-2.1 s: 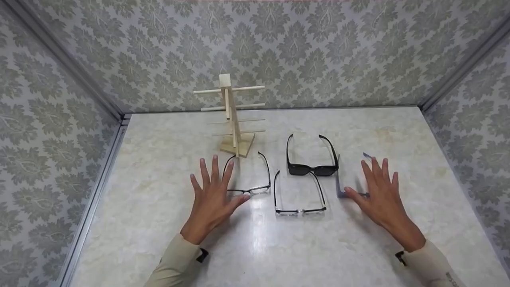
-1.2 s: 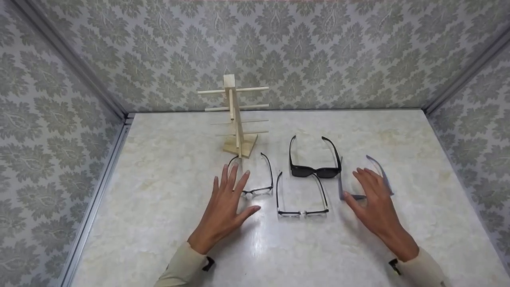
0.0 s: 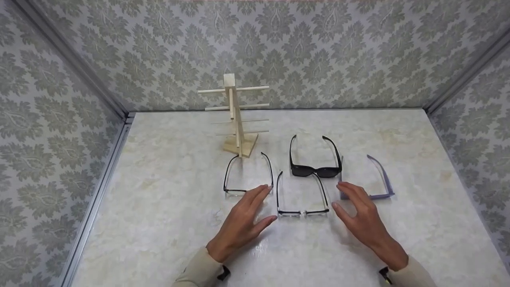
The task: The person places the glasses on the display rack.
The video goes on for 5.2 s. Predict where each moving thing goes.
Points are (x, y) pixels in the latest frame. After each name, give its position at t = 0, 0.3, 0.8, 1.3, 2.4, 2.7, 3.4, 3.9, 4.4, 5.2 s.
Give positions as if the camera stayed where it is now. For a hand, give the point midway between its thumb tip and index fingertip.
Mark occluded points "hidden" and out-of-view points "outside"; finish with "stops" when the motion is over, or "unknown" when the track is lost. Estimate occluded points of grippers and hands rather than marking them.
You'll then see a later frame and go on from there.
black half-rim eyeglasses: (303, 212) (303, 212) (303, 212) (303, 212) (303, 212) (303, 213) (304, 219) (301, 217) (299, 210) (293, 203)
left hand: (269, 200) (272, 204) (275, 205) (276, 202) (278, 203) (278, 204) (280, 211) (278, 208) (275, 202) (268, 195)
right hand: (330, 194) (324, 197) (322, 198) (320, 200) (318, 202) (316, 204) (319, 209) (318, 208) (315, 201) (309, 192)

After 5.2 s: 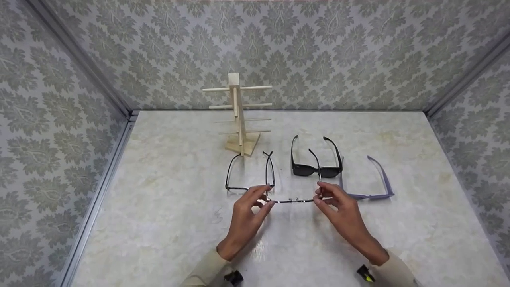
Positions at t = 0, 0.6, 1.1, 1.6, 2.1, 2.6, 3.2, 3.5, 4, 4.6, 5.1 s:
black half-rim eyeglasses: (294, 201) (284, 193) (276, 186) (267, 184) (262, 181) (259, 179) (255, 174) (253, 171) (249, 166) (248, 163) (247, 160)
left hand: (269, 193) (259, 183) (250, 179) (242, 176) (238, 173) (234, 171) (231, 167) (228, 163) (225, 158) (223, 155) (223, 152)
right hand: (310, 191) (301, 180) (292, 174) (284, 171) (279, 168) (275, 166) (270, 162) (268, 160) (264, 155) (262, 150) (261, 149)

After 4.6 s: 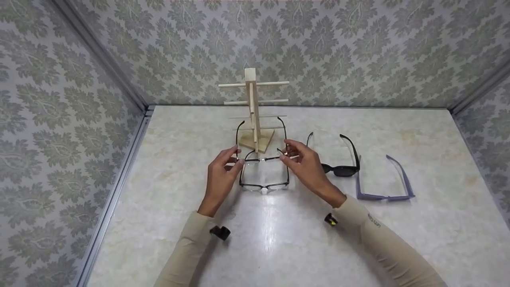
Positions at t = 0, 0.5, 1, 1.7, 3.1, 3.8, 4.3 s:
black half-rim eyeglasses: (262, 159) (261, 157) (258, 155) (256, 150) stops
left hand: (237, 151) (237, 148) (234, 146) (232, 142) (233, 140) (229, 142) (229, 154)

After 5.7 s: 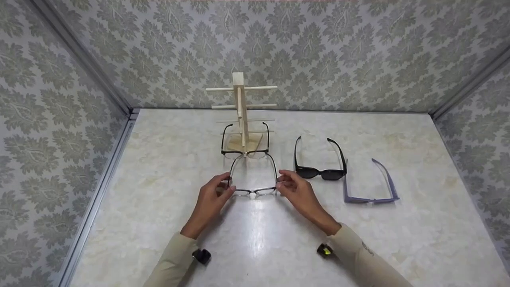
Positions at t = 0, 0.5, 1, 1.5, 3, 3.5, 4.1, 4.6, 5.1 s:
dark thin-framed eyeglasses: (253, 191) (252, 191) (253, 191) (256, 196) (261, 204) (260, 201) (259, 198) (257, 193) (253, 186)
left hand: (229, 178) (230, 179) (231, 180) (233, 184) (236, 191) (235, 189) (233, 186) (230, 181) (226, 174)
right hand: (273, 177) (271, 178) (270, 180) (272, 183) (279, 190) (278, 187) (277, 183) (276, 178) (272, 171)

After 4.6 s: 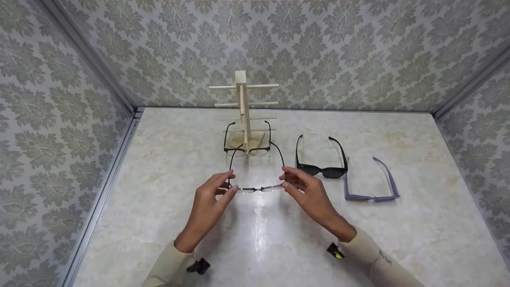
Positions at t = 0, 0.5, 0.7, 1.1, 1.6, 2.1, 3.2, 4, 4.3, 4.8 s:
dark thin-framed eyeglasses: (258, 189) (255, 182) (253, 180) (250, 172) (248, 161) (248, 150) (246, 138) stops
left hand: (233, 177) (228, 170) (226, 168) (224, 159) (222, 150) (222, 138) (222, 126) (221, 126) (218, 123) (213, 136)
right hand: (277, 174) (274, 168) (272, 165) (270, 156) (268, 147) (266, 138) (263, 126) (262, 126) (264, 126) (281, 133)

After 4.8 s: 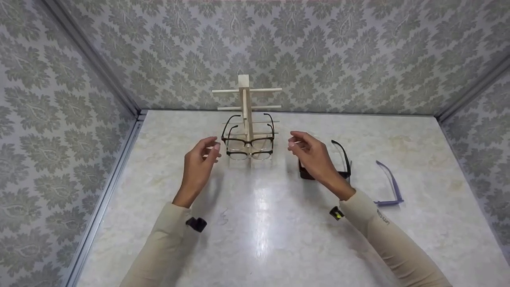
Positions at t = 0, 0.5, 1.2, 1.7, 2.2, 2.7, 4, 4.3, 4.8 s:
left hand: (215, 140) (223, 156) (244, 168) (258, 174) (274, 177) (292, 184) (332, 193) (338, 192) (347, 195)
right hand: (284, 136) (301, 146) (327, 156) (350, 161) (373, 166) (402, 172) (395, 191) stops

